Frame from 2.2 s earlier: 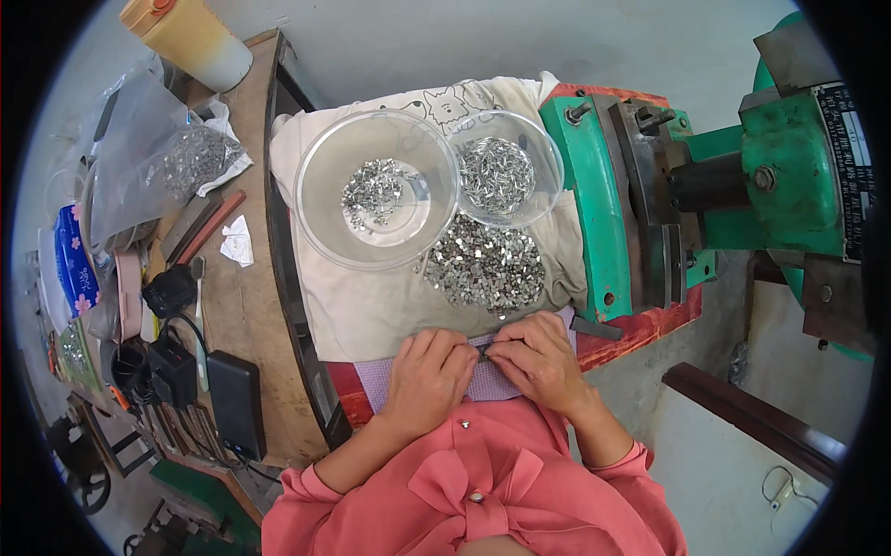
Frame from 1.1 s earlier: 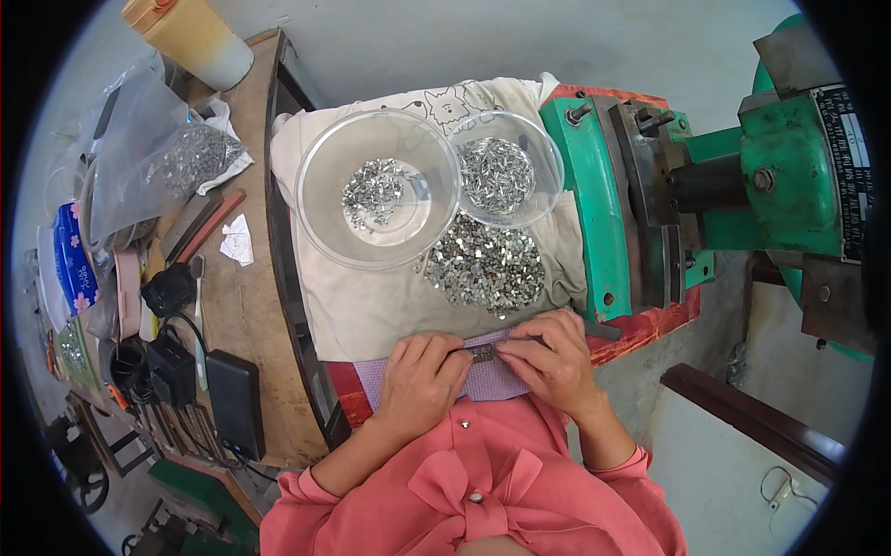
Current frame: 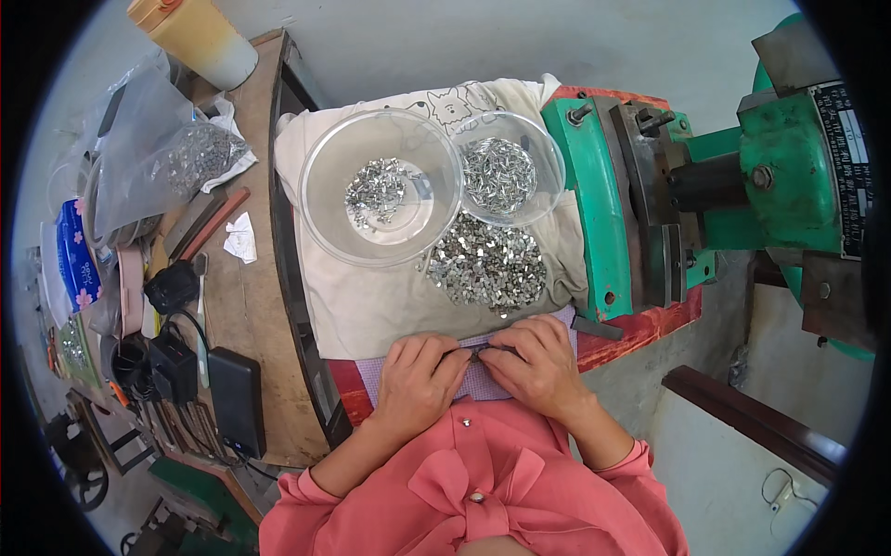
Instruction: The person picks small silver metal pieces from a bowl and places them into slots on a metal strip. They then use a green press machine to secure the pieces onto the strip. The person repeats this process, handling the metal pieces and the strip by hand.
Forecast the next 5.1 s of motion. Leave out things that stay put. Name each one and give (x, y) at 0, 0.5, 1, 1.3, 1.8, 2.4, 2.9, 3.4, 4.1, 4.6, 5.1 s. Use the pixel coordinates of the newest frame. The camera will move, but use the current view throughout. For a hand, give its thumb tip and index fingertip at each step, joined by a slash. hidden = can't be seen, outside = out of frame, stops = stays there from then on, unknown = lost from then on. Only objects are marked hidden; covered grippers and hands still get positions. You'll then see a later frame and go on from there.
dark slotted metal strip: (475, 353) (474, 356) (464, 355) (452, 357) (455, 356) (445, 360) (448, 358) (451, 358) (453, 358) (451, 339) (453, 338)
left hand: (463, 364)/(463, 354) (458, 369)/(457, 355) (444, 369)/(446, 356) (435, 368)/(434, 356) (442, 370)/(445, 358) (426, 376)/(426, 352) (418, 377)/(420, 357) (414, 372)/(413, 364) (411, 375)/(409, 359) (410, 359)/(407, 341) (413, 360)/(408, 337)
right hand: (494, 364)/(489, 353) (501, 362)/(496, 353) (486, 366)/(480, 355) (469, 367)/(463, 359) (477, 366)/(471, 358) (468, 371)/(460, 361) (473, 372)/(466, 364) (502, 377)/(499, 373) (495, 370)/(496, 341) (496, 344)/(494, 327) (495, 345)/(499, 326)

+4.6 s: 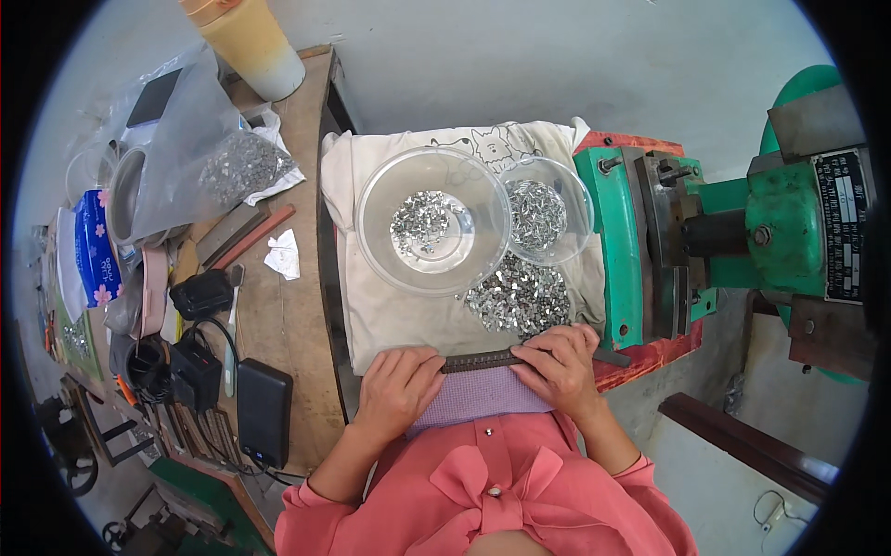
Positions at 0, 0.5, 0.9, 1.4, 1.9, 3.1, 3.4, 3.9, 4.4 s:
right hand: (518, 367)/(518, 352) (516, 368)/(523, 351) (515, 372)/(523, 355) (512, 372)/(522, 354) (512, 373)/(522, 356) (534, 234)/(538, 218) (508, 227)/(514, 214) (511, 217)/(514, 214) (541, 219)/(540, 217)

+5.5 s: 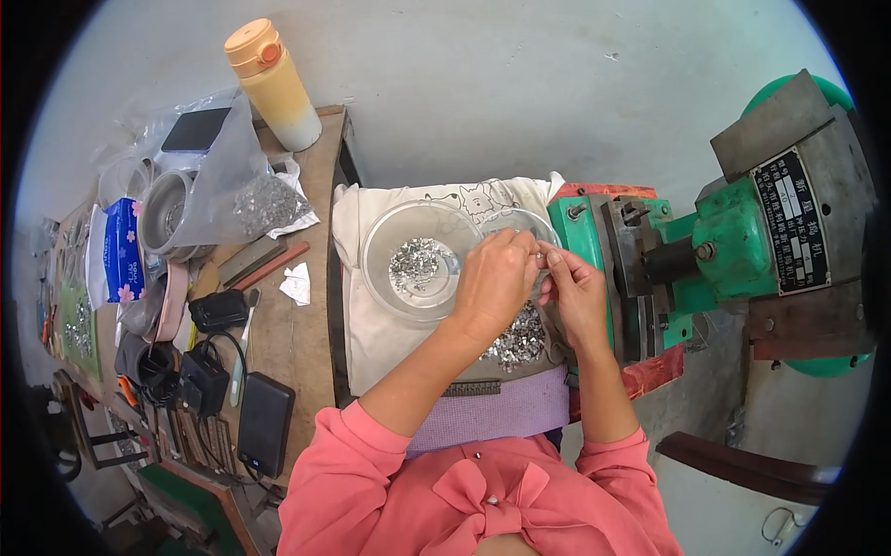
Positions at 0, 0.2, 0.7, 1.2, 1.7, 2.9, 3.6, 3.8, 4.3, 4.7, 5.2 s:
dark slotted metal strip: (468, 389) (468, 389) (468, 389) (468, 389) (468, 389) (459, 391) (454, 395) (450, 395) (440, 393) (440, 393) hidden
pinch of small silver metal pieces: (542, 254) (544, 251) (548, 251) (553, 248) (541, 253) hidden (464, 369) (451, 379) (425, 388) stops
left hand: (530, 256)/(526, 252) (538, 254)/(532, 248) (544, 261)/(539, 260) (548, 258)/(546, 255) (529, 269)/(531, 249) (437, 408)/(440, 388) (424, 410)/(418, 385) (418, 409)/(415, 388) (423, 409)/(421, 391) (423, 409)/(424, 392) unknown
right hand: (547, 251)/(533, 248) (546, 255)/(532, 252) (549, 251)/(537, 249) (555, 251)/(545, 244) (548, 250)/(544, 250) (460, 372)/(462, 364) (468, 375)/(471, 368) (455, 383)/(459, 375) (431, 392)/(436, 384) stops

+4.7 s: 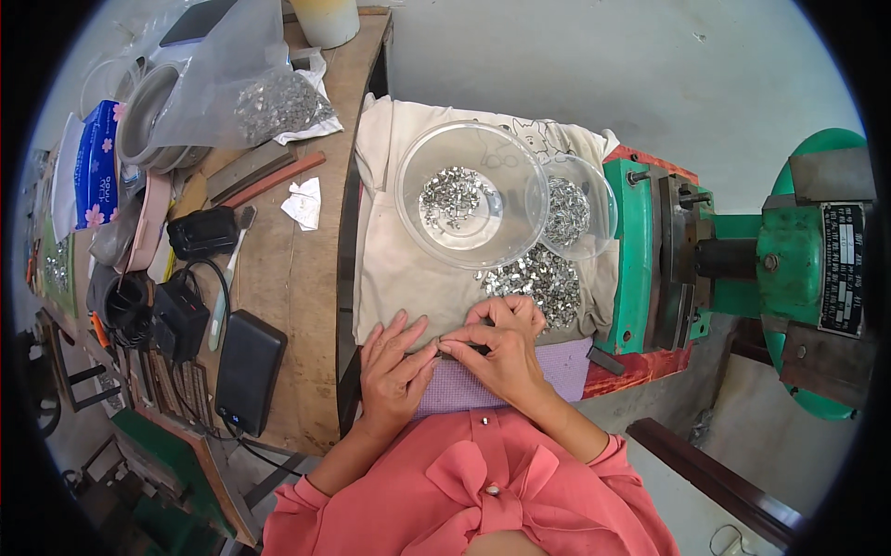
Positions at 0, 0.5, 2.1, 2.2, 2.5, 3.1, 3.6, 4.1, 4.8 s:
dark slotted metal strip: (454, 349) hidden (460, 353) (460, 353) (463, 352) stops
pinch of small silver metal pieces: (440, 342) (440, 344) (462, 346) (465, 346) (467, 347) (476, 349) (483, 349) (490, 349) hidden
right hand: (445, 349)/(449, 340) (448, 350)/(451, 340) (468, 353)/(473, 344) (469, 353)/(475, 344) (473, 354)/(479, 345) (482, 356)/(488, 345) unknown

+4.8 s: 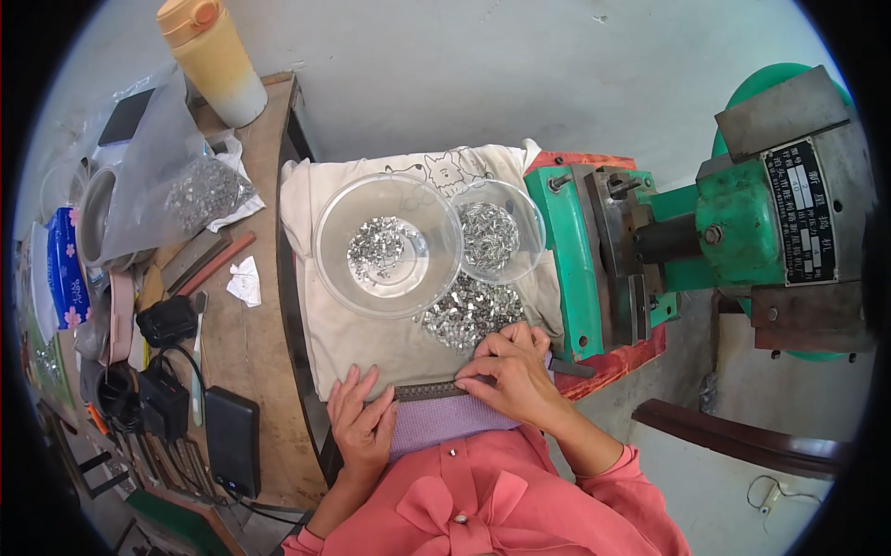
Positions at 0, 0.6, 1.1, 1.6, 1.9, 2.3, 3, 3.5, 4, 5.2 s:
plain flat metal bar: (572, 368) (572, 368) (572, 368) (572, 368) (572, 368) (572, 368) (572, 368) (572, 368) (572, 368) (555, 386)
right hand: (463, 387)/(465, 379) (423, 388)/(426, 377) (399, 392)/(403, 379) (404, 389)/(406, 380) (407, 388)/(408, 378) (461, 377)/(464, 370) (474, 384)/(477, 374) (480, 383)/(484, 372) (524, 256)/(525, 242) (560, 398)/(565, 381)

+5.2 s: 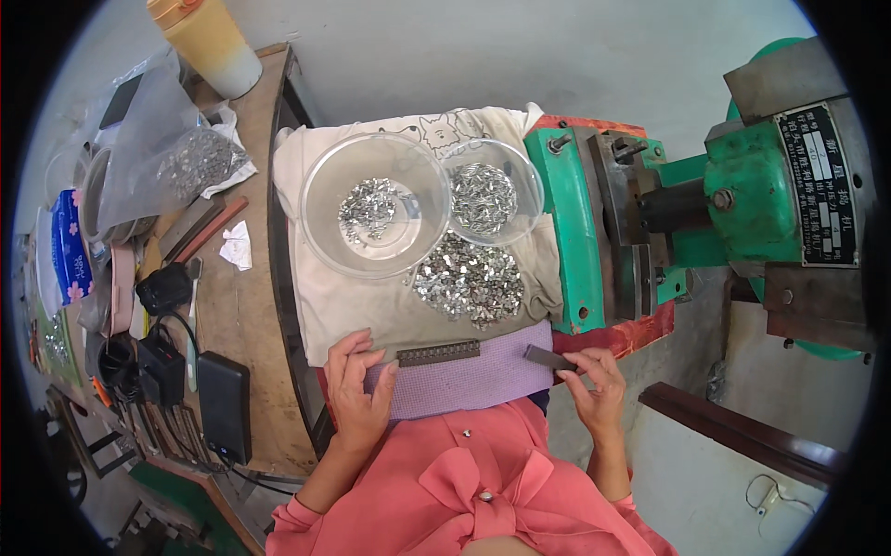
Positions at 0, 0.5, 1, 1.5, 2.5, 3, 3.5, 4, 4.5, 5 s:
plain flat metal bar: (554, 360) (429, 359) (431, 358) (439, 356) (439, 369) (437, 360) (440, 356) (439, 355) (431, 359) (444, 386)
left hand: (392, 365)/(381, 356) (392, 363)/(382, 364) (400, 368)/(389, 370) (400, 369)/(387, 373) (406, 386)/(397, 367) (406, 373)/(395, 357) (407, 370)/(396, 359) (404, 368)/(394, 356) (399, 358)/(393, 353) (396, 356)/(391, 353)
right hand: (560, 374)/(566, 355) (468, 368)/(462, 347) (464, 369)/(459, 346) (474, 365)/(480, 336) (477, 375)/(482, 360) (476, 362)/(482, 345) (477, 369)/(482, 341) (475, 369)/(479, 341) (456, 373)/(451, 354) (470, 396)/(466, 379)

